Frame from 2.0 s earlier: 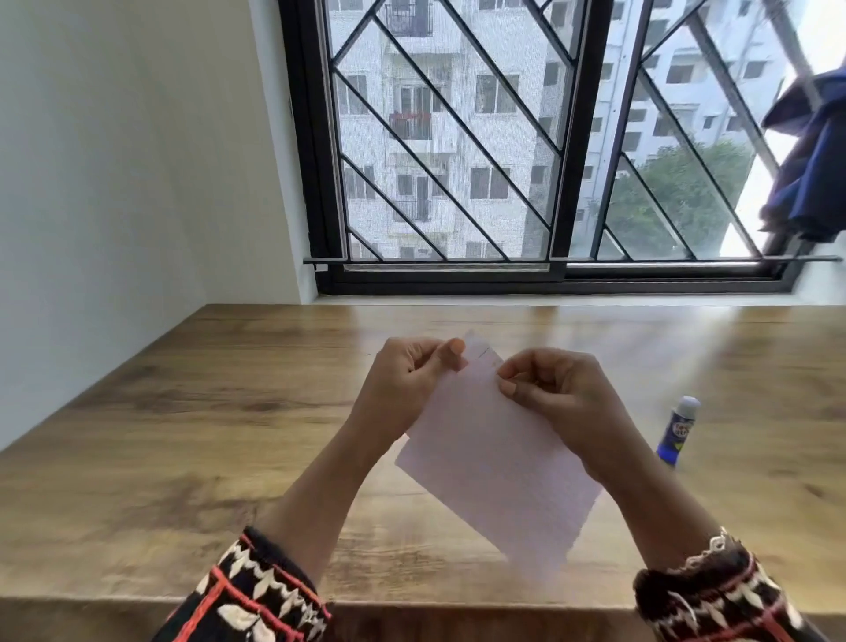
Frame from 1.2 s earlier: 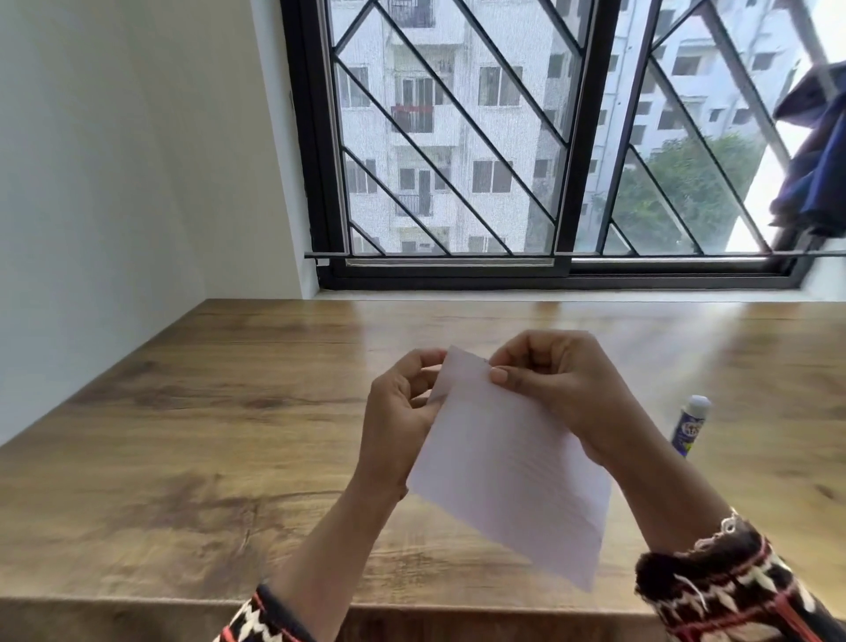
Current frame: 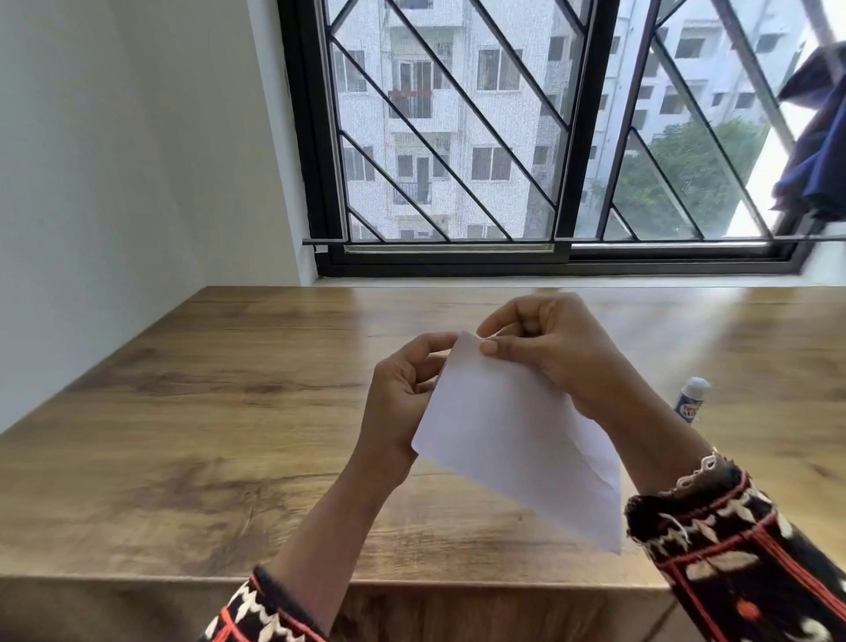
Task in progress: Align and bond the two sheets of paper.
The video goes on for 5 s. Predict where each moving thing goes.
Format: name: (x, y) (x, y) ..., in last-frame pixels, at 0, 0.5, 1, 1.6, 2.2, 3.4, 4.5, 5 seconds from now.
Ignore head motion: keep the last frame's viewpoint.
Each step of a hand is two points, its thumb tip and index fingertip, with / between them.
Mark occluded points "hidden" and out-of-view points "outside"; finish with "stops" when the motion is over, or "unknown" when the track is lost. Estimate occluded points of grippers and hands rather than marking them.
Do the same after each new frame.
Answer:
plain white paper sheet: (516, 434) (514, 431) (511, 409) (508, 405) (466, 363) (460, 365) (456, 352) (452, 342)
left hand: (465, 388)/(478, 344) (462, 391)/(475, 342) (462, 314)/(461, 294) (459, 304)/(473, 294) (405, 284)/(415, 270) (397, 292)/(404, 277) (412, 277)/(421, 268) (419, 252)/(443, 233)
right hand: (477, 350)/(480, 341) (475, 347)/(478, 344) (467, 322)/(478, 324) (459, 314)/(470, 311) (514, 336)/(528, 325) (530, 338)/(531, 329) (478, 300)/(476, 283) (436, 272)/(437, 263)

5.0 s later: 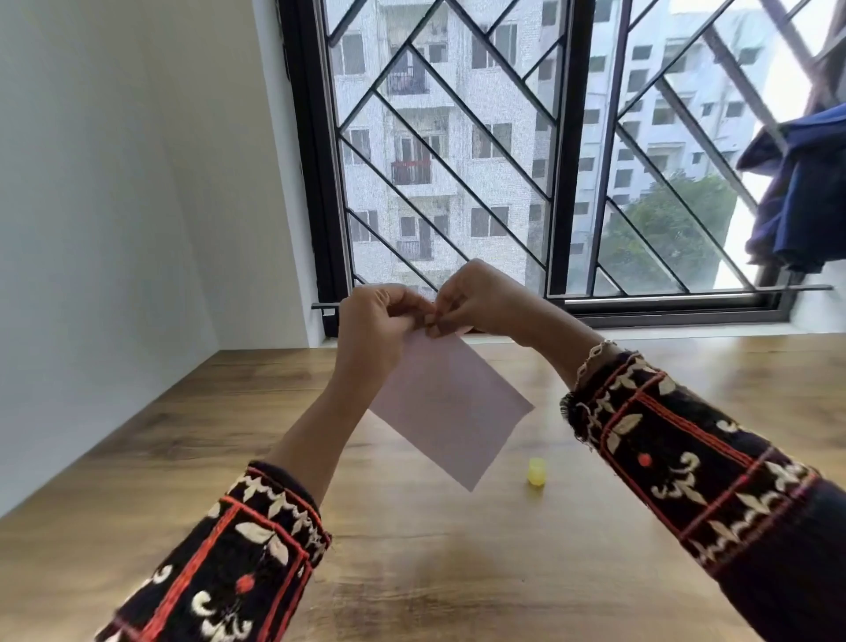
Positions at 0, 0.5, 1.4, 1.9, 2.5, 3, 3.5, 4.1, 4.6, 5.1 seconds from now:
plain white paper sheet: (448, 402) (430, 371) (431, 401) (442, 386) (445, 399) (452, 410) (465, 411) (438, 378) (462, 392) (470, 397)
left hand: (416, 321)/(436, 305) (399, 296)/(404, 288) (475, 342)/(470, 333) (452, 324)/(456, 322) (420, 334)/(410, 318) (470, 340)/(476, 342) (477, 336)/(478, 337) (422, 302)/(428, 306) (398, 330)/(397, 337) (408, 348)/(403, 356)
right hand: (432, 338)/(432, 330) (477, 358)/(476, 348) (471, 350)/(473, 347) (472, 353)/(480, 351) (496, 354)/(495, 351) (478, 350)/(477, 344) (468, 352)/(500, 357) (487, 402)/(502, 402) (521, 348)/(522, 368) (535, 347)/(532, 354)

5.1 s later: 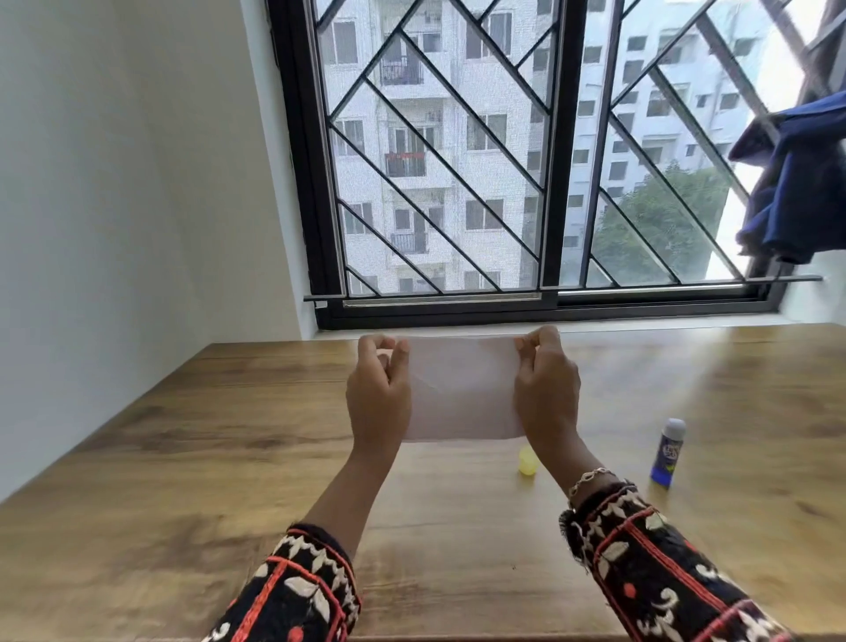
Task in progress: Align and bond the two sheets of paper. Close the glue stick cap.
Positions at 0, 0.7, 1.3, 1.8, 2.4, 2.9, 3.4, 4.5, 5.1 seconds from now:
plain white paper sheet: (461, 388) (438, 375) (425, 445) (428, 453) stops
blue glue stick: (668, 453) (668, 453) (668, 453) (668, 453) (668, 453) (668, 453) (668, 453) (561, 403) (553, 391)
left hand: (399, 339)/(395, 347) (383, 377)/(384, 370) (384, 452)/(377, 430) (383, 460)/(376, 438) (383, 459)/(369, 441) (538, 440)/(526, 410) (679, 470)/(647, 440) (560, 399)/(563, 396) (553, 390)/(559, 389)
right hand: (526, 338)/(524, 345) (483, 384)/(482, 361) (463, 451)/(466, 421) (463, 461)/(465, 434) (481, 431)/(476, 404) (605, 408)/(600, 403) (719, 407)/(702, 399) (564, 407)/(542, 417) (563, 416)/(541, 409)

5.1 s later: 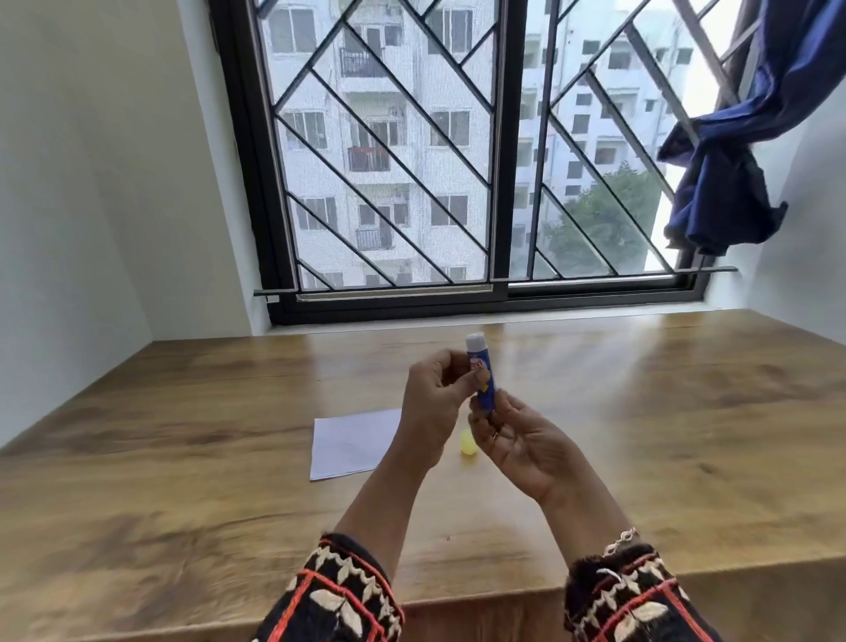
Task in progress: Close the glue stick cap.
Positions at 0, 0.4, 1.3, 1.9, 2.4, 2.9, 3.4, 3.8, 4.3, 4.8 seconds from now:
blue glue stick: (481, 372) (482, 368) (458, 352) (430, 304) (430, 302) (441, 306) (444, 309) (429, 312) (427, 332) (429, 330)
yellow glue stick cap: (469, 442) (469, 442) (469, 442) (469, 442) (469, 442) (469, 442) (469, 442) (469, 442) (467, 443) (475, 380)
left hand: (482, 371)/(487, 369) (475, 365)/(487, 359) (451, 352)/(464, 346) (424, 299)/(435, 287) (426, 296)/(433, 279) (438, 300)/(442, 278) (448, 304)/(443, 286) (437, 318)/(425, 300) (435, 338)/(422, 318) (437, 337)/(421, 319)
right hand: (492, 395)/(473, 390) (490, 403)/(474, 389) (455, 379)/(443, 366) (426, 319)/(417, 309) (423, 317)/(420, 315) (427, 324)/(434, 318) (429, 331)/(445, 326) (442, 350)/(443, 332) (476, 448)/(459, 429) (474, 393)/(482, 381)

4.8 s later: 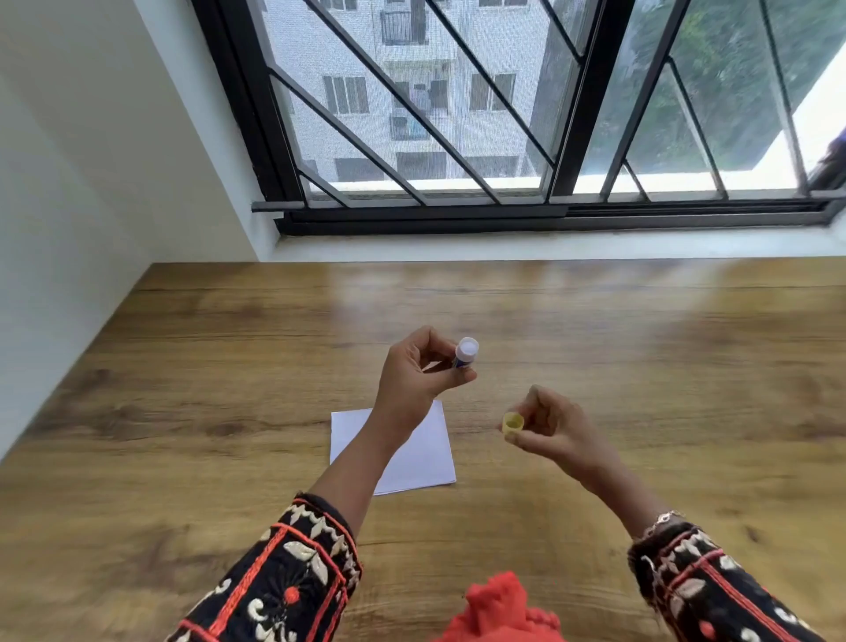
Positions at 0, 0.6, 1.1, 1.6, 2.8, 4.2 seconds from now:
blue glue stick: (464, 356) (473, 342) (469, 346) (475, 348) (468, 353) (510, 400)
yellow glue stick cap: (513, 424) (510, 319) (496, 332) (502, 331) (493, 340) (504, 365)
left hand: (474, 375)/(454, 362) (482, 359)/(470, 347) (482, 362)/(477, 348) (487, 362)/(484, 353) (478, 376)/(472, 359) (436, 395)/(396, 326)
right hand: (510, 434)/(521, 422) (513, 329)/(498, 305) (502, 336)/(485, 319) (487, 324)/(510, 328) (500, 354)/(487, 321) (485, 388)/(508, 385)

